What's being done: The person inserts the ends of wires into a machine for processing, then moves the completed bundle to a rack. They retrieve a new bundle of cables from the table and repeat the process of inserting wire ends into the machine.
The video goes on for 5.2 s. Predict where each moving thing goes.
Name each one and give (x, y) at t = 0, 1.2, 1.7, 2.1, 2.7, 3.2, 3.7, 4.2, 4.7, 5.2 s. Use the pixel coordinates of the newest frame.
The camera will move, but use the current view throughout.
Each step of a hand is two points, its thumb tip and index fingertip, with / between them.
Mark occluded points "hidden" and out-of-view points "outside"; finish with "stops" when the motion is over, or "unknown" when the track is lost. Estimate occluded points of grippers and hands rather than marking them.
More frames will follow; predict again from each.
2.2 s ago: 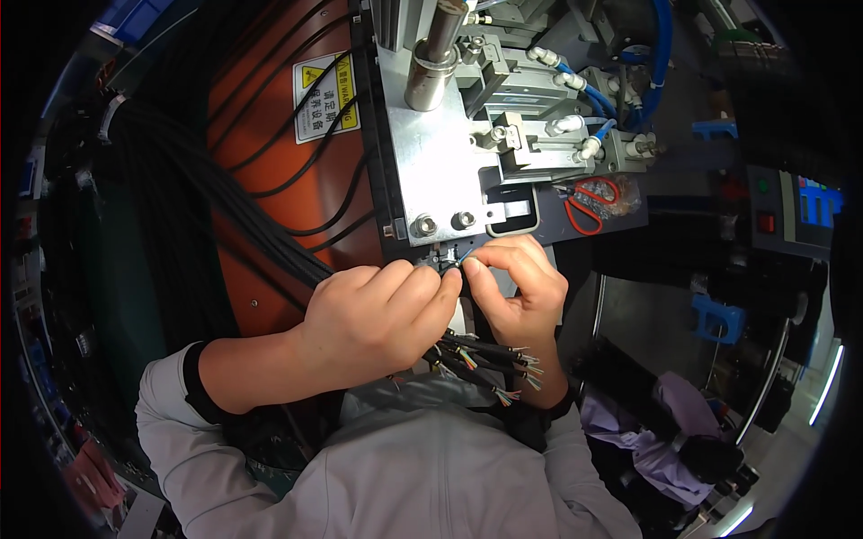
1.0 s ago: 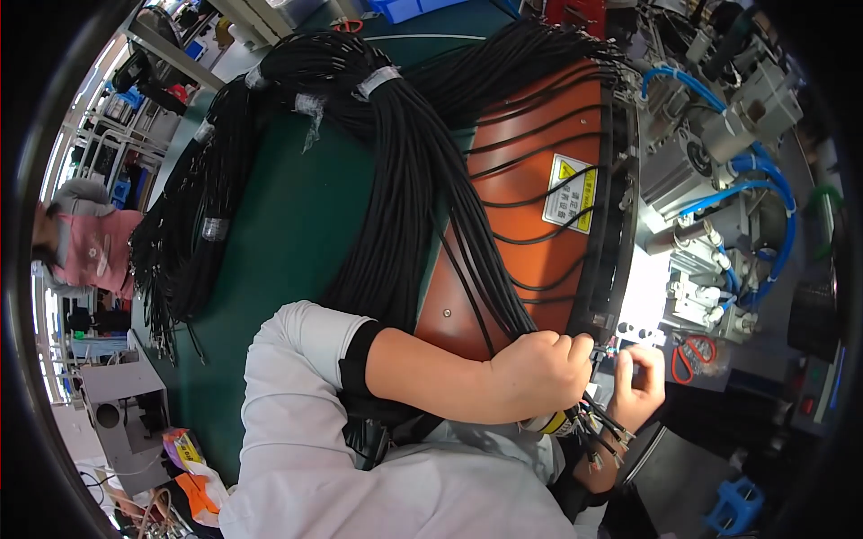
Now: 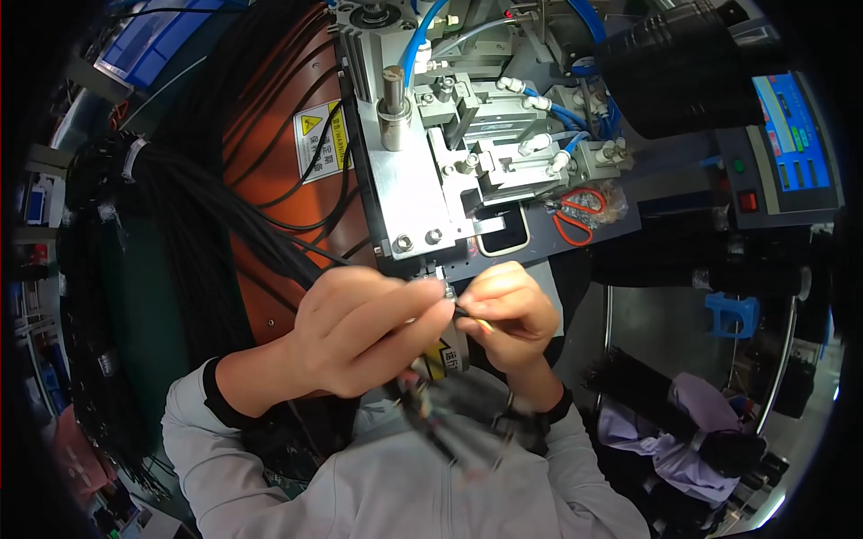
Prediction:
taped bundle of black cables: (159, 172) (149, 172) (125, 197) (152, 175) (153, 172) (155, 173) (158, 173) (150, 172) (140, 179) (139, 173)
left hand: (425, 334)/(442, 297) (456, 295)/(442, 288) (410, 332)/(422, 306) (418, 322)/(445, 293) (420, 318)/(444, 287) (415, 315)/(429, 286) (414, 311)/(435, 278) (403, 313)/(406, 296) (425, 312)/(422, 300) (417, 334)/(419, 294)
right hand: (451, 327)/(470, 306) (507, 241)/(504, 238) (451, 280)/(468, 276) (475, 299)/(485, 298) (469, 273)/(470, 269) (458, 274)/(466, 274) (459, 270)/(465, 271) (462, 263)/(470, 267) (470, 322)/(479, 310) (446, 305)/(448, 292)

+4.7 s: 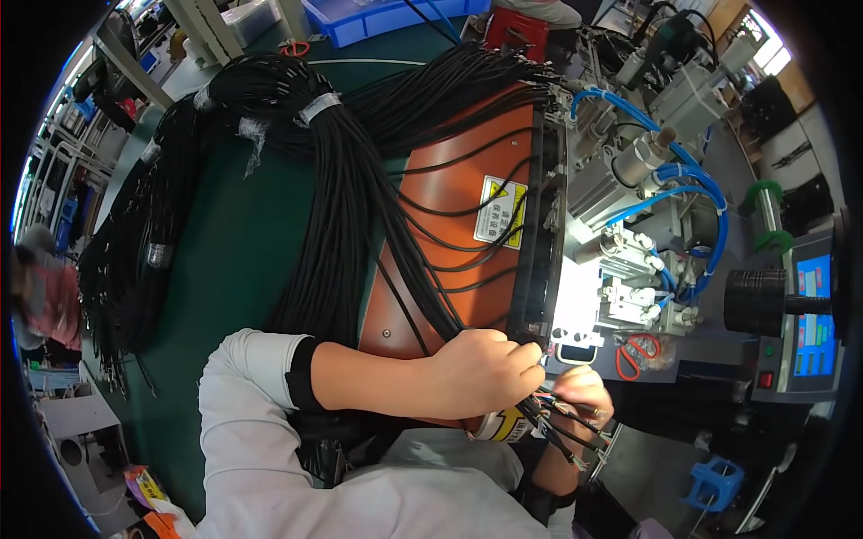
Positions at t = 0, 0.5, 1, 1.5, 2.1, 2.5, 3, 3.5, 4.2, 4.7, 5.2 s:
taped bundle of black cables: (333, 129) (370, 132) (343, 127) (395, 142) (391, 149) (369, 141) (368, 142) (367, 138) (344, 127) (378, 136) (400, 143)
left hand: (523, 381)/(525, 371) (516, 394)/(538, 366) (530, 397)/(545, 380) (521, 387)/(530, 380) (517, 387)/(546, 369) (508, 382)/(540, 365) (513, 374)/(528, 361) (503, 369)/(519, 355) (503, 386)/(527, 369) (532, 388)/(547, 372) (524, 375)/(531, 365)
right hand: (554, 402)/(564, 395) (547, 382)/(554, 373) (557, 391)/(578, 378) (543, 379)/(562, 371) (558, 377)/(569, 378) (553, 364)/(557, 363) (549, 359)/(553, 363) (548, 352)/(549, 358) (533, 410)/(542, 395) (549, 386)/(571, 379) (551, 368)/(565, 369)

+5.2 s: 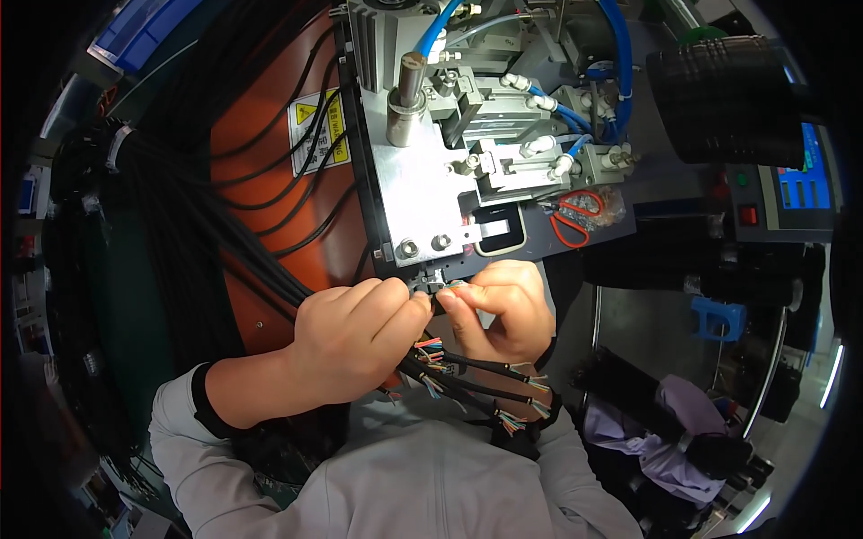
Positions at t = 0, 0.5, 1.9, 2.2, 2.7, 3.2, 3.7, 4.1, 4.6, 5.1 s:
taped bundle of black cables: (140, 159) (143, 165) (152, 145) (150, 142) (144, 148) (159, 136) (151, 145) (161, 136) (149, 146) (140, 152)
left hand: (415, 314)/(413, 301) (408, 325)/(438, 301) (430, 297)/(416, 290) (416, 288)/(405, 280) (415, 289)/(404, 280) (434, 288)/(426, 277) (431, 289)/(417, 284) (435, 289)/(428, 281) (456, 309)/(441, 300) (442, 305)/(433, 301)
right hand: (444, 293)/(461, 289) (461, 293)/(471, 290) (472, 247)/(477, 243) (498, 249)/(501, 246) (491, 265)/(488, 266) (500, 281)/(502, 273) (481, 271)/(478, 279) (491, 279)/(491, 277) (503, 271)/(511, 268) (504, 279)/(499, 276)

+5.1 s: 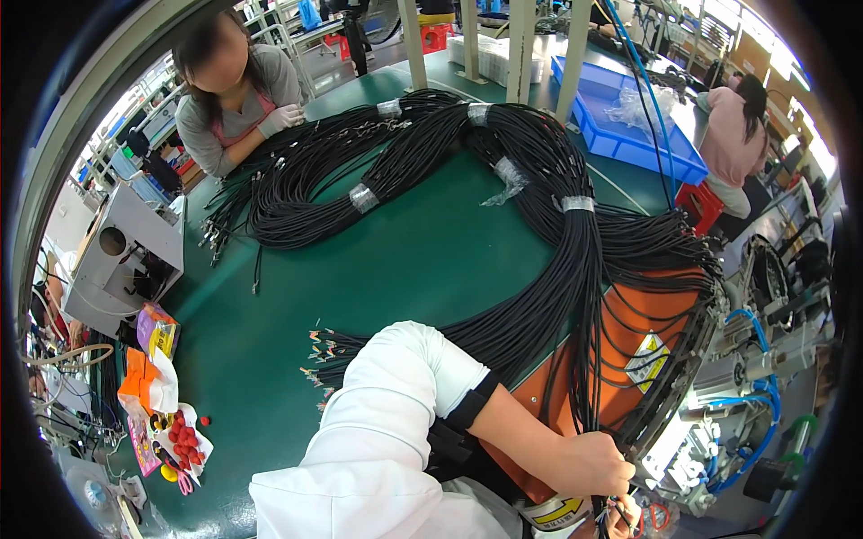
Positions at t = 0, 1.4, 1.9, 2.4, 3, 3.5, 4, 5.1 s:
taped bundle of black cables: (580, 225) (624, 264) (613, 260) (610, 260) (589, 240) (596, 244) (603, 244) (576, 224)
left hand: (599, 488)/(602, 482) (590, 485)/(605, 480) (586, 479)/(606, 479) (588, 484)/(607, 487) (579, 481)/(587, 477) (590, 475)/(599, 472) (575, 467)/(582, 464) (600, 484)/(608, 477)
right hand: (619, 505)/(623, 501) (611, 487)/(622, 494) (607, 489)/(609, 494) (605, 496)/(606, 496) (607, 485)/(607, 489) (600, 481)/(598, 484) (603, 506)/(618, 502) (615, 498)/(620, 490)

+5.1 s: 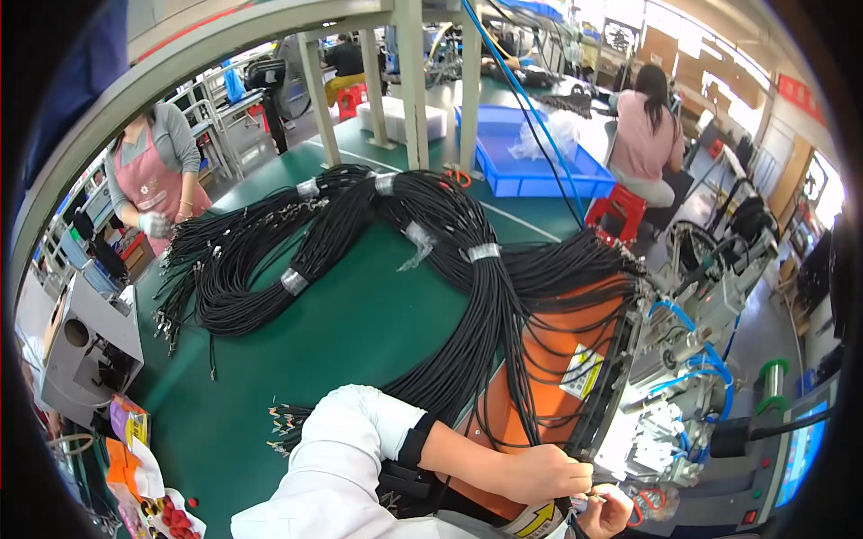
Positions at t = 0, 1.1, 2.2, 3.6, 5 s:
taped bundle of black cables: (488, 272) (497, 276) (494, 273) (494, 276) (520, 288)
left hand: (568, 494)/(573, 487) (589, 486)/(596, 478) (560, 497)/(573, 489) (405, 216)/(379, 174) (363, 183)/(342, 151)
right hand: (591, 502)/(594, 494) (614, 489)/(610, 485) (598, 494)/(600, 490) (511, 493)/(521, 484) (510, 483)/(517, 476)

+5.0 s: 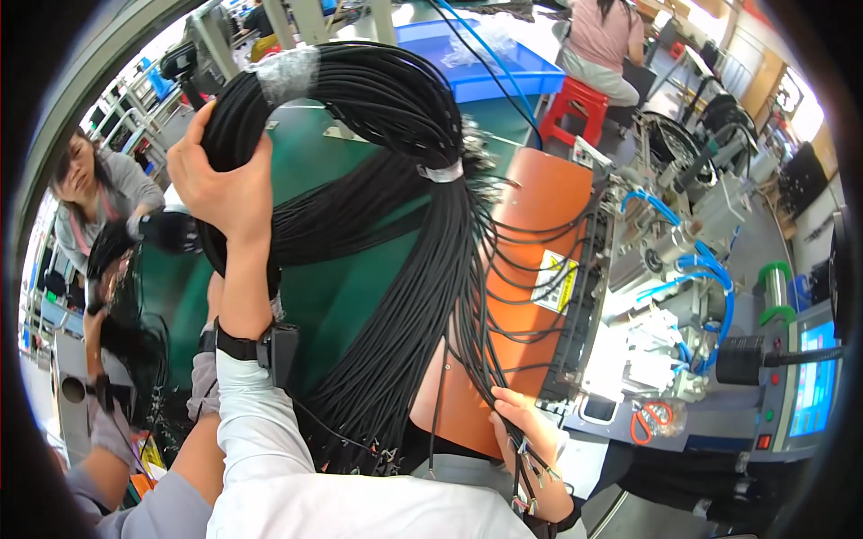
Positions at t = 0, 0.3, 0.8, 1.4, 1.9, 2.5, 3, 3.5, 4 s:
taped bundle of black cables: (446, 191) (457, 191) (448, 191) (443, 191) (444, 190) (428, 197) (444, 201) (446, 198) (452, 199)
left hand: (252, 127)/(216, 104) (269, 123)/(237, 106) (286, 137)/(256, 117) (259, 35)/(297, 32) (418, 106)/(380, 52) (508, 406)/(537, 379) (550, 414)/(550, 407) (543, 412)/(542, 407) (564, 405)/(561, 394)
right hand: (496, 415)/(500, 406) (495, 415)/(499, 405) (495, 417)/(501, 406) (497, 412)/(502, 403) (500, 408)/(506, 400) (531, 406)/(538, 397) (567, 438)/(578, 426) (557, 419)/(570, 414) (579, 421)/(582, 416)

